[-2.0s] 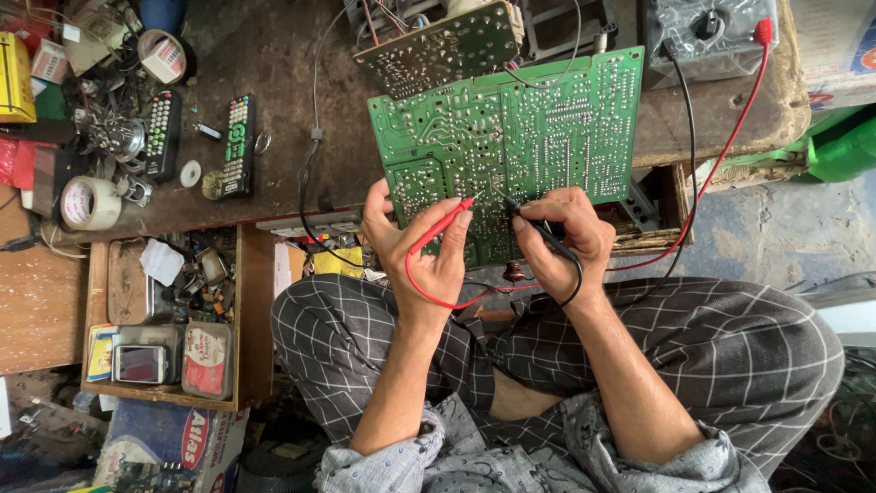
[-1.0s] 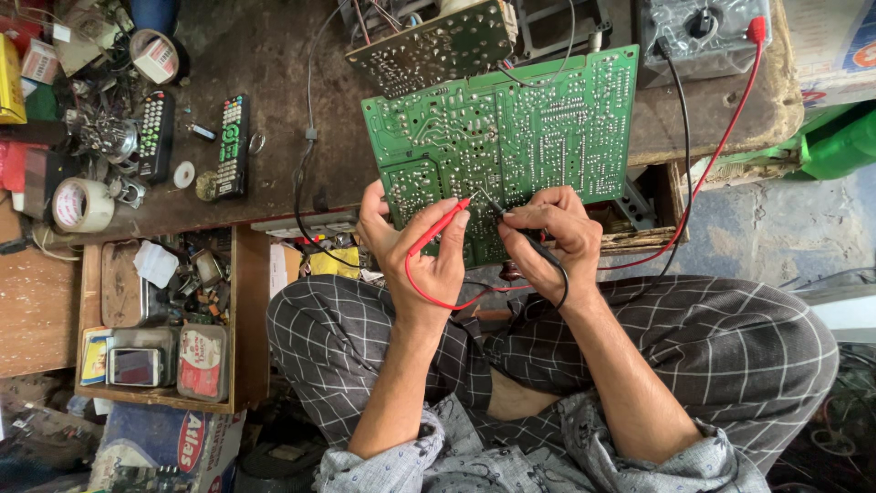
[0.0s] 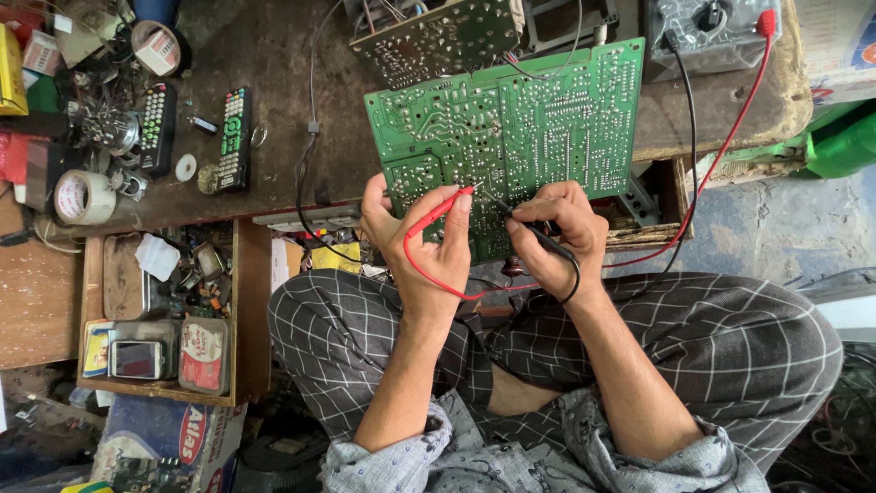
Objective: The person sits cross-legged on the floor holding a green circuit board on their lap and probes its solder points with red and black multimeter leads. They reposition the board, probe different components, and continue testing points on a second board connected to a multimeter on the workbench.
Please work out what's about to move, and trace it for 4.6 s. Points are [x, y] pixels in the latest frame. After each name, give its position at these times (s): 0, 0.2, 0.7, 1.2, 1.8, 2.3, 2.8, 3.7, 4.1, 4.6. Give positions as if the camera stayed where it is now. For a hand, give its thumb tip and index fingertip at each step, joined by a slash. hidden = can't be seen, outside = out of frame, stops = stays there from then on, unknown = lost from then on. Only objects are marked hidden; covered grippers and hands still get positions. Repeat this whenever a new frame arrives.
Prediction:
large green circuit board: [506, 147] [505, 142] [507, 142] [493, 126] [462, 131] [469, 116] [472, 120] [469, 116] [470, 115] [497, 122]
red multimeter probe: [439, 211] [439, 206] [440, 206] [419, 182] [392, 174] [400, 163] [406, 169] [406, 169] [414, 175] [437, 172]
black multimeter probe: [537, 234] [539, 227] [542, 225] [525, 200] [493, 193] [500, 180] [497, 185] [494, 186] [494, 185] [531, 164]
left hand: [468, 201]/[457, 193] [467, 198]/[455, 187] [468, 201]/[456, 189] [447, 171]/[433, 162] [421, 166]/[404, 153] [428, 151]/[414, 139] [432, 159]/[418, 145] [432, 155]/[417, 139] [438, 165]/[422, 148] [459, 159]/[441, 136]
right hand: [514, 223]/[518, 216] [515, 215]/[521, 208] [517, 213]/[523, 205] [507, 190]/[512, 178] [481, 186]/[484, 172] [486, 173]/[490, 156] [485, 180]/[484, 164] [480, 179]/[479, 161] [478, 180]/[478, 162] [514, 158]/[517, 134]

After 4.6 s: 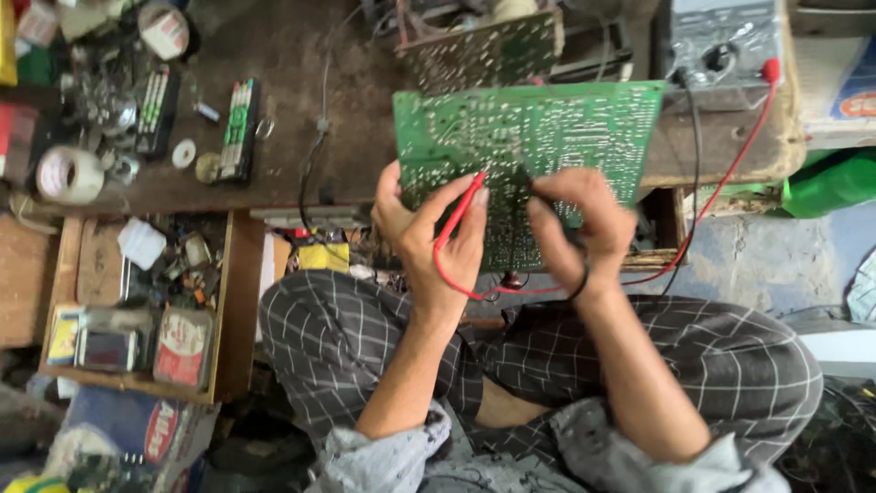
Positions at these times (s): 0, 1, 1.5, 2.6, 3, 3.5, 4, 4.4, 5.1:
large green circuit board: [523, 167] [497, 193] [504, 164] [504, 161] [504, 159] [505, 163] [505, 165] stops
red multimeter probe: [460, 208] [444, 235] [454, 206] [455, 204] [444, 197] [440, 198] [439, 197] [430, 190] [434, 190]
black multimeter probe: [550, 210] [541, 185] [554, 182] [556, 173] [555, 192] [544, 199] [536, 205] [526, 206] [517, 214]
left hand: [482, 197]/[468, 175] [466, 225]/[455, 207] [474, 199]/[465, 181] [475, 196]/[467, 180] [466, 190]/[454, 172] [464, 187]/[451, 175] [463, 185]/[449, 173] [454, 180]/[438, 165] [458, 178]/[444, 166]
right hand: [534, 201]/[541, 181] [522, 182]/[528, 165] [523, 183]/[523, 168] [526, 173]/[528, 159] [533, 180]/[542, 170] [524, 190]/[530, 177] [518, 197]/[523, 185] [508, 198]/[511, 185] [499, 202]/[506, 192]

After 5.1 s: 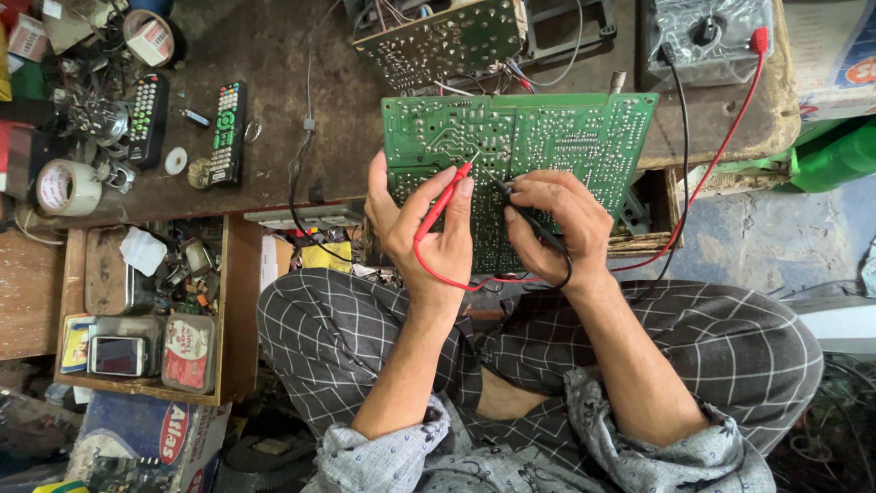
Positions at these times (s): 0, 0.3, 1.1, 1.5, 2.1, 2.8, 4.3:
right hand: [512, 207]/[519, 197] [513, 209]/[521, 199] [510, 202]/[510, 184] [510, 205]/[513, 187] [515, 202]/[522, 190] [505, 190]/[510, 181] [505, 189]/[510, 179]

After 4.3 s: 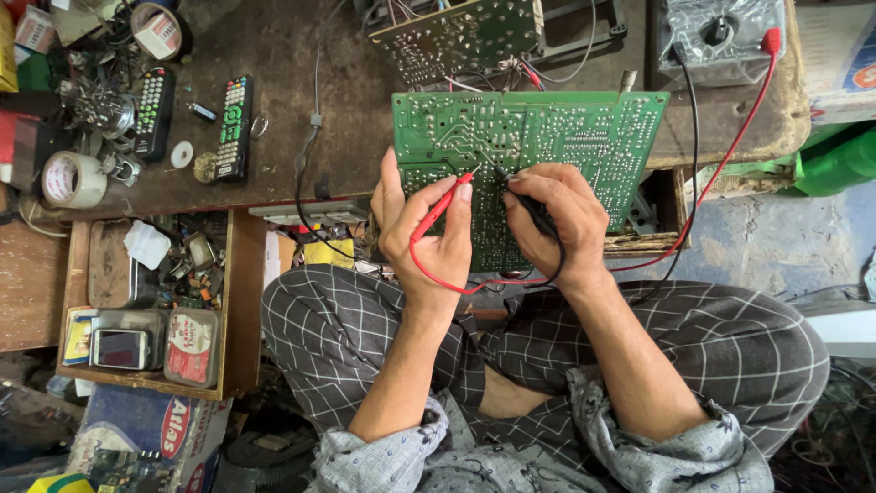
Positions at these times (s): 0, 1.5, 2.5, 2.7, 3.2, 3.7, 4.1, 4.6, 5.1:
black multimeter probe: [532, 208] [533, 214] [538, 214] [533, 216] [532, 214] [531, 212] [531, 212] [544, 222] [544, 224]
left hand: [467, 191]/[455, 180] [463, 178]/[450, 166] [455, 183]/[446, 173] [449, 182]/[440, 175] [451, 194]/[441, 190] [454, 199]/[445, 192] [454, 198]/[445, 191] [451, 194]/[444, 186] [457, 181]/[449, 176]
right hand: [512, 193]/[517, 183] [515, 202]/[518, 193] [518, 207]/[525, 192] [515, 210]/[518, 195] [512, 206]/[511, 191] [513, 204]/[512, 190] [513, 204]/[512, 190] [519, 212]/[520, 198] [520, 214]/[520, 200]

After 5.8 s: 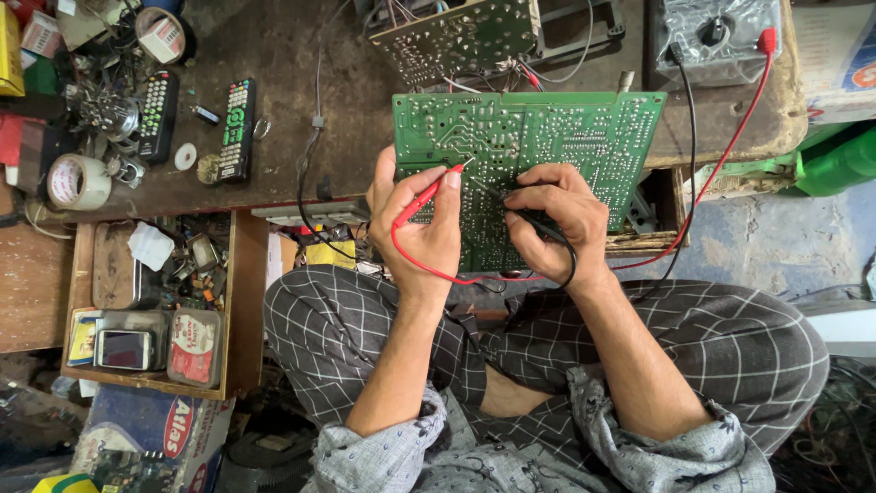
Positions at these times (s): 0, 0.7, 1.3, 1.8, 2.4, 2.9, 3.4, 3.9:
large green circuit board: [523, 173] [523, 172] [524, 173] [523, 174] [512, 177] [499, 175] [492, 156] [492, 156]
red multimeter probe: [426, 194] [427, 195] [428, 195] [429, 196] [402, 235] [378, 247] [373, 235] [366, 233]
left hand: [456, 178]/[444, 173] [457, 178]/[446, 173] [457, 180]/[447, 174] [457, 180]/[446, 175] [424, 221]/[415, 212] [402, 238]/[399, 225] [400, 232]/[397, 222] [392, 230]/[390, 218]
right hand: [516, 215]/[513, 200] [516, 215]/[514, 199] [521, 211]/[519, 197] [522, 210]/[520, 197] [512, 205]/[514, 191] [631, 273]/[610, 256] outside outside

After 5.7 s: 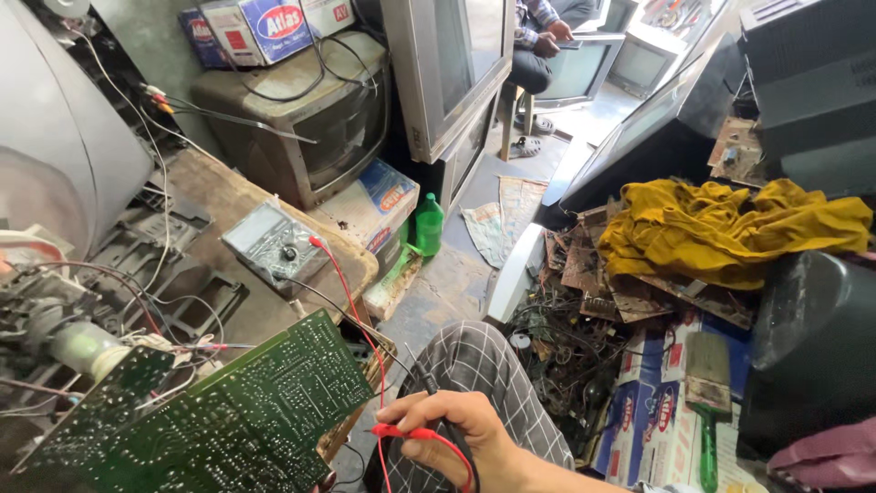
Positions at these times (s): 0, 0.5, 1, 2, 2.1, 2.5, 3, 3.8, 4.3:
large green circuit board: [226, 425] [226, 425] [226, 425] [255, 422] [256, 422] [261, 419] [269, 415] outside [298, 465]
red multimeter probe: [408, 433] [406, 431] outside outside outside outside outside outside outside
black multimeter probe: [441, 407] [437, 405] [412, 390] [377, 368] [375, 366] [386, 332] [374, 337] [446, 411] [415, 464]
right hand: [408, 448]/[405, 428] [402, 447]/[400, 429] outside [356, 406]/[356, 357] [356, 391]/[357, 356] [355, 323]/[348, 306] [343, 349]/[340, 323] [410, 449]/[392, 436] [367, 487]/outside

